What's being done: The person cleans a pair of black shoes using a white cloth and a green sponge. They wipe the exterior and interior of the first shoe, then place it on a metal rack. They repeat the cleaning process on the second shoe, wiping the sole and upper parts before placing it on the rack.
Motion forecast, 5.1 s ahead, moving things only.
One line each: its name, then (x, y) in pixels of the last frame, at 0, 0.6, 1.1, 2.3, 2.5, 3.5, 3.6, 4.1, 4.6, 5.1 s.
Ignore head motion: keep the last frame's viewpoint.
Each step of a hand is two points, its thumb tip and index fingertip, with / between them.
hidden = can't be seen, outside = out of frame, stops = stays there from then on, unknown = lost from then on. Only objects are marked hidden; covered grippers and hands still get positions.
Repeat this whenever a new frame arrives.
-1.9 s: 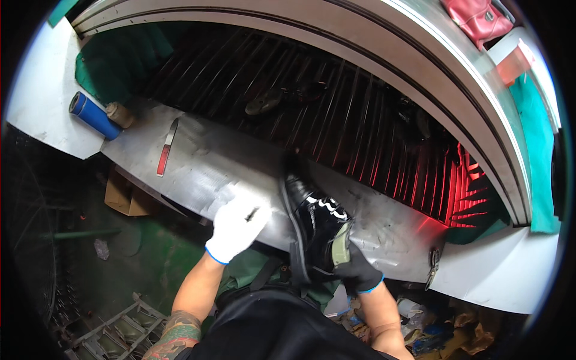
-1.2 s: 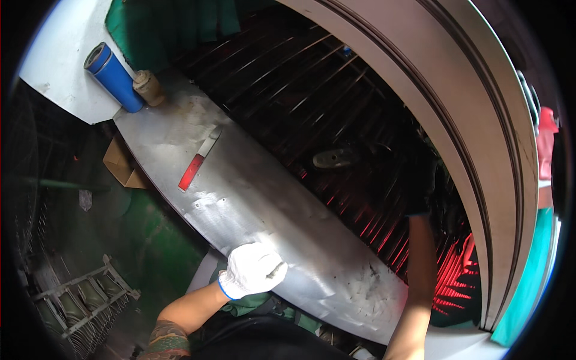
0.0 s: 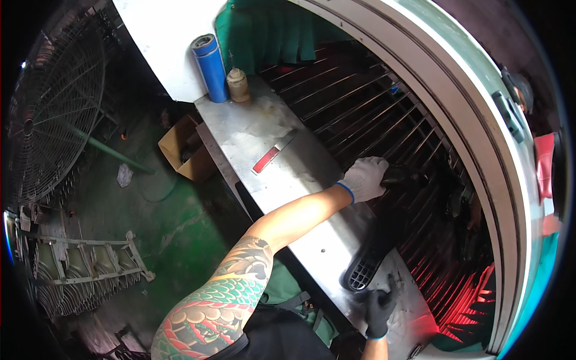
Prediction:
black lace-up shoe upper on green last: (399, 177) (384, 206) (295, 248) (324, 204) (321, 215) (326, 214) (326, 214) (326, 214) (323, 208) (319, 209)
black rubber shoe sole: (373, 252) (371, 253) (368, 238) (353, 241) (362, 249) (367, 260) (363, 268) (358, 259) (348, 249) hidden
left hand: (379, 189)/(387, 164) (360, 203)/(371, 185) (284, 267)/(312, 258) (309, 229)/(311, 186) (295, 239)/(298, 211) (233, 174)/(232, 166) (231, 172)/(231, 167) (208, 174)/(213, 173) (293, 240)/(294, 202) (299, 233)/(294, 204)
right hand: (369, 292)/(386, 275) (389, 243)/(400, 232) (387, 242)/(388, 228) (386, 236)/(393, 227) (395, 245)/(402, 236) (389, 257)/(397, 251) (385, 260)/(393, 254) (384, 252)/(391, 245) (376, 242)/(380, 232) unknown

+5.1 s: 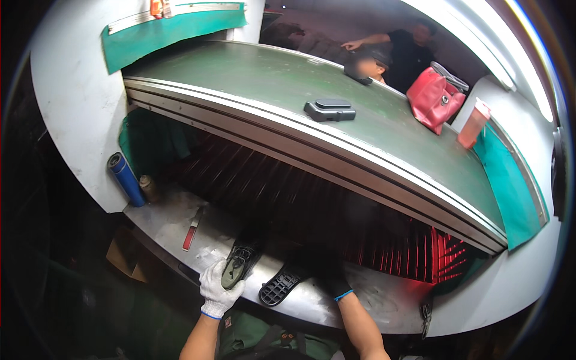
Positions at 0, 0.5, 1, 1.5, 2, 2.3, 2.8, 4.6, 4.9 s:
black lace-up shoe upper on green last: (242, 256) (243, 257) (234, 260) (250, 252) (241, 258) (247, 255) (234, 255) (290, 289) (289, 289)
black rubber shoe sole: hidden hidden hidden (295, 271) (299, 279) (297, 280) (293, 280) (304, 257) (304, 259)
left hand: (242, 282)/(224, 262) (244, 283)/(222, 265) (243, 280)/(222, 264) (251, 273)/(230, 257) (247, 276)/(228, 260) (245, 280)/(223, 265) (232, 277)/(228, 253) (273, 320)/(258, 287) (273, 323)/(258, 291)

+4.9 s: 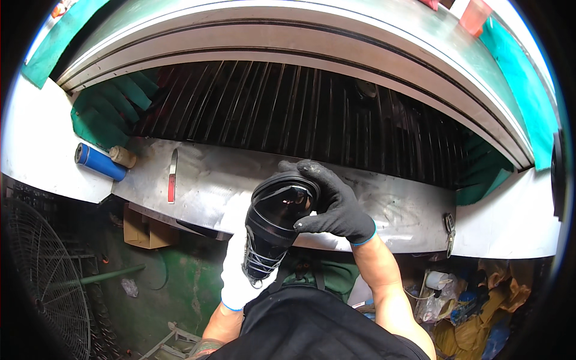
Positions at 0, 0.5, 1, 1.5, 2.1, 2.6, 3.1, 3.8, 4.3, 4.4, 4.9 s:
black lace-up shoe upper on green last: (273, 225) (273, 228) (274, 229) (247, 218) (254, 224) (273, 214) (284, 247) (262, 245) (313, 208) (310, 204) (298, 193)
black rubber shoe sole: (288, 178) (288, 181) (286, 183) (274, 204) (273, 208) (261, 192) (272, 223) (245, 224) (299, 200) (296, 195) (265, 197)
left hand: (274, 263)/(246, 229) (274, 262)/(247, 227) (276, 268)/(248, 231) (258, 275)/(255, 232) (262, 272)/(260, 234) (260, 256)/(250, 235) (271, 255)/(264, 226) (269, 238)/(225, 184) (282, 244)/(272, 220) (281, 242)/(273, 214) (247, 182)/(244, 140)
right hand: (298, 232)/(297, 166) (299, 235)/(292, 169) (298, 231)/(287, 166) (266, 236)/(263, 165) (279, 238)/(276, 186) (264, 237)/(275, 184) (287, 254)/(274, 213) (271, 261)/(273, 210) (352, 174)/(344, 170) (339, 177)/(338, 167) (288, 208)/(312, 143)

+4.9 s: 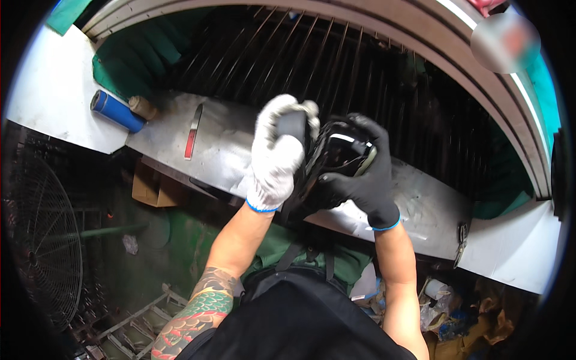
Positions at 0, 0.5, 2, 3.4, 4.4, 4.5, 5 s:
black lace-up shoe upper on green last: (335, 164) (336, 165) (303, 205) (310, 216) (306, 202) (305, 204) (330, 165)
black rubber shoe sole: (299, 162) (309, 165) (279, 209) (285, 219) (281, 154) (283, 156) (307, 171)
left hand: (284, 140)/(285, 97) (314, 143)/(309, 92) (275, 227)/(273, 208) (256, 155)/(256, 143) (275, 192)/(293, 132) (261, 177)/(293, 135) (275, 171)/(260, 142)
right hand: (321, 179)/(356, 114) (321, 178)/(355, 119) (302, 248)/(299, 235) (322, 256)/(305, 233) (322, 255)/(333, 199) (326, 257)/(336, 200) (350, 197)/(340, 162)

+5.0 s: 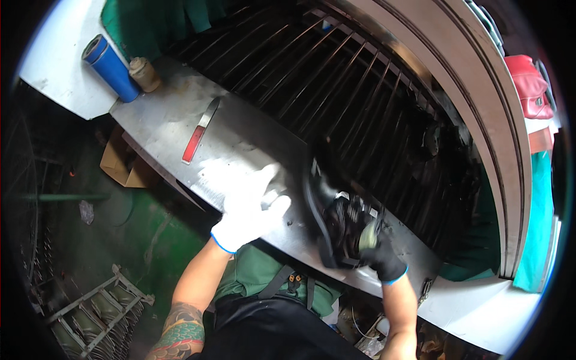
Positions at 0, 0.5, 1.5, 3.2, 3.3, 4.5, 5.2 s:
black lace-up shoe upper on green last: (342, 214) (395, 97) hidden hidden hidden hidden hidden
black ankle boot upper on green last: hidden hidden hidden (284, 213) (288, 221) (277, 242) (285, 243)
black rubber boot sole: hidden hidden hidden (355, 230) (354, 231) (361, 221) (356, 207)
left hand: (286, 207)/(277, 171) (271, 203)/(274, 190) (262, 153)/(265, 140) (312, 209)/(310, 151) (311, 219)/(307, 163) (275, 285)/(251, 231) (269, 310)/(284, 252)
right hand: (356, 253)/(350, 211) (380, 83)/(381, 69) (368, 161)/(371, 147) (385, 213)/(387, 200) (385, 215)/(386, 202) (391, 216)/(392, 184) (387, 201)/(389, 172)

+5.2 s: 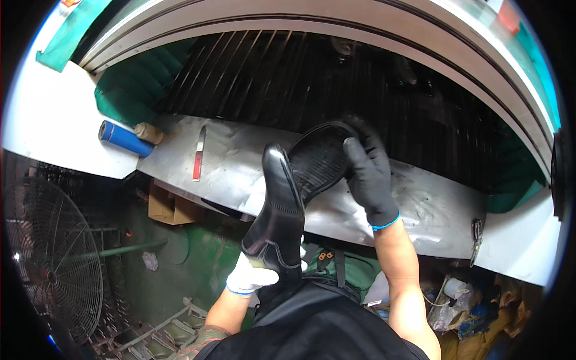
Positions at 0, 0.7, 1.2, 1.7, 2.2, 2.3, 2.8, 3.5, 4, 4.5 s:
black ankle boot upper on green last: (279, 216) (284, 213) (295, 216) (296, 217) (294, 217) (291, 219) (268, 220) (278, 203) (309, 216) (295, 227)
black rubber boot sole: (320, 162) (325, 170) (310, 169) (311, 171) (309, 170) (305, 170) (294, 199) (303, 191) (297, 201) (280, 217)
left hand: (274, 278)/(286, 226) (289, 254)/(256, 217) (293, 253)/(260, 217) (292, 253)/(261, 215) (293, 256)/(258, 215) (293, 260)/(257, 216) (280, 271)/(275, 231) (289, 264)/(269, 213) (248, 257)/(250, 246) (302, 223)/(284, 185)
right hand: (344, 144)/(342, 118) (318, 218)/(330, 150) (320, 229)/(324, 160) (322, 230)/(324, 160) (318, 237)/(318, 160) (320, 236)/(307, 159) (289, 221)/(283, 150) (293, 227)/(309, 161) (313, 223)/(310, 173) (290, 260)/(304, 195)

